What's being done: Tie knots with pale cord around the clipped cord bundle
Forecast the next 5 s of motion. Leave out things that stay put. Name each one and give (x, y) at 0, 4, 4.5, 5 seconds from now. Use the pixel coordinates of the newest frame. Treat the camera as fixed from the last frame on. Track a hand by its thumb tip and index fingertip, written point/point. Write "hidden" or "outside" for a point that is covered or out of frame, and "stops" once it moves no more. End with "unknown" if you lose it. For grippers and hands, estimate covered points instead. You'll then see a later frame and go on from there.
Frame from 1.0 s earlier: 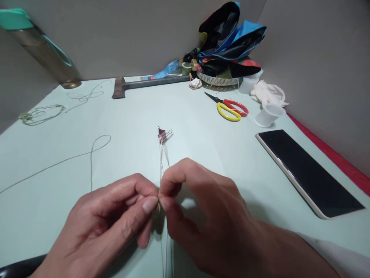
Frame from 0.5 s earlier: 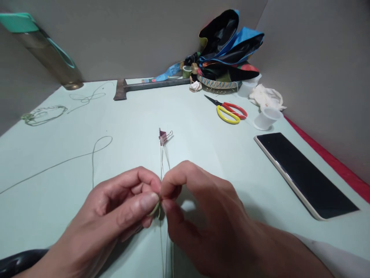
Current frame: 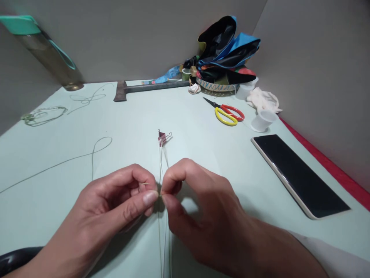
left hand: (153, 193)/(153, 202) outside/(59, 162) (62, 245)/(86, 251) unknown

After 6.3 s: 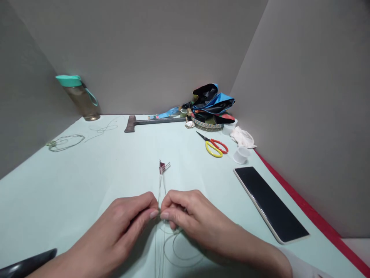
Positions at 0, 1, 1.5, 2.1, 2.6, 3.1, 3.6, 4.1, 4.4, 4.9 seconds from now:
long pale green knotting cord: (168, 232) (166, 174) (166, 174) (163, 175) (163, 174) (161, 178) (164, 174) stops
left hand: (160, 207)/(147, 232) (162, 169)/(160, 178) (163, 169)/(158, 180) (164, 171)/(161, 180) (161, 171)/(157, 181) (160, 172)/(154, 181) (166, 169)/(159, 179) (164, 170)/(158, 176) (163, 170)/(159, 172) (162, 175)/(156, 178)
right hand: (161, 213)/(165, 225) (172, 176)/(173, 181) (171, 175)/(172, 180) (168, 177)/(168, 181) (170, 176)/(170, 181) (168, 180)/(169, 186) (171, 173)/(170, 179) (171, 172)/(170, 180) (164, 171)/(167, 180) (165, 175)/(170, 177)

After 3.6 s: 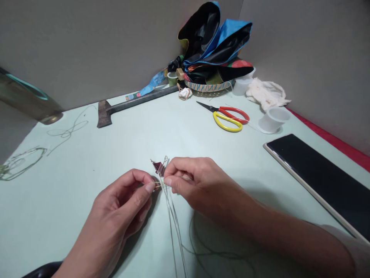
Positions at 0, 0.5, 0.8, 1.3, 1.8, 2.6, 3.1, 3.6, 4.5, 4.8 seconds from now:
long pale green knotting cord: (159, 185) (158, 186) (155, 184) (160, 183) (158, 186) (218, 270) (219, 266) (219, 232) (215, 222) (218, 227)
pale cord strands of the clipped bundle: (172, 224) (172, 224) (172, 224) (172, 224) (160, 216) (106, 203) (132, 250) outside (171, 258) (177, 270)
left hand: (160, 179)/(154, 193) (157, 182)/(151, 190) (155, 182)/(150, 186) (158, 185)/(151, 188) (153, 182)/(152, 195) (99, 231)/(80, 275) unknown
right hand: (170, 179)/(171, 191) (171, 180)/(171, 195) (157, 184)/(166, 196) (160, 191)/(169, 191) (164, 189)/(168, 193) (163, 195)/(172, 198) (164, 194)/(174, 204) (159, 188)/(168, 197) (151, 188)/(154, 172) (156, 192)/(157, 175)

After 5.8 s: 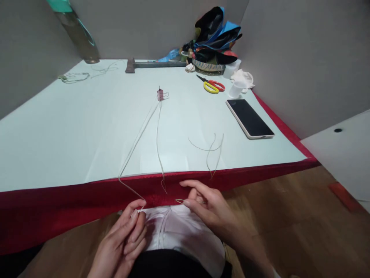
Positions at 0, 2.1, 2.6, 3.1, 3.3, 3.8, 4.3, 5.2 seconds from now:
long pale green knotting cord: (212, 153) hidden hidden hidden (191, 121) (164, 75) (161, 91) (159, 96)
pale cord strands of the clipped bundle: (130, 154) (187, 131) (166, 80) (154, 86) (151, 78) stops
left hand: (142, 207)/(145, 203) (204, 109)/(213, 102) (170, 48)/(167, 54) (159, 61)/(158, 61) (155, 57)/(154, 57) (165, 63)/(168, 90) (160, 84)/(153, 100) (160, 89)/(158, 100)

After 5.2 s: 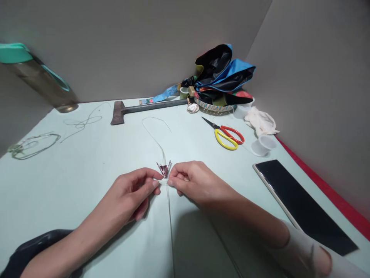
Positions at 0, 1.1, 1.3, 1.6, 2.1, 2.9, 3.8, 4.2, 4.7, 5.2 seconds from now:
long pale green knotting cord: (164, 183) (163, 179) (163, 178) (166, 180) (167, 181) (166, 179) (169, 178) (172, 177) (171, 179) (171, 182)
left hand: (166, 178)/(163, 186) (164, 173)/(157, 184) (165, 178)/(159, 185) (167, 179)/(167, 184) (164, 180)/(167, 185) (159, 178)/(164, 187) (160, 184)/(165, 189) stops
right hand: (171, 181)/(175, 190) (165, 178)/(171, 184) (167, 181)/(169, 188) (167, 182)/(164, 188) (174, 182)/(164, 177) (174, 177)/(168, 176) (173, 178)/(169, 180) (169, 180)/(168, 183) (166, 179)/(165, 183) (170, 185)/(168, 187)

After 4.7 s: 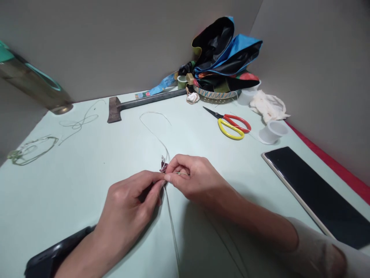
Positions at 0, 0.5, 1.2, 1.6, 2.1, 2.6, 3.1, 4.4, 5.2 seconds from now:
long pale green knotting cord: (173, 175) (174, 178) (168, 176) (166, 179) (162, 180) (158, 180) (168, 185) (169, 181) (176, 176)
left hand: (160, 180)/(169, 184) (160, 180)/(166, 184) (161, 181)/(167, 182) (162, 181)/(166, 183) (161, 175)/(155, 181) (156, 173)/(155, 183) (162, 186)/(163, 195) (170, 186)/(175, 184) (162, 191)/(183, 196)
right hand: (169, 176)/(168, 180) (174, 181)/(171, 183) (174, 176)/(170, 180) (173, 175)/(167, 176) (172, 177)/(167, 178) (172, 178)/(167, 184) (173, 181)/(165, 176) (178, 173)/(168, 179) (172, 183)/(167, 181)

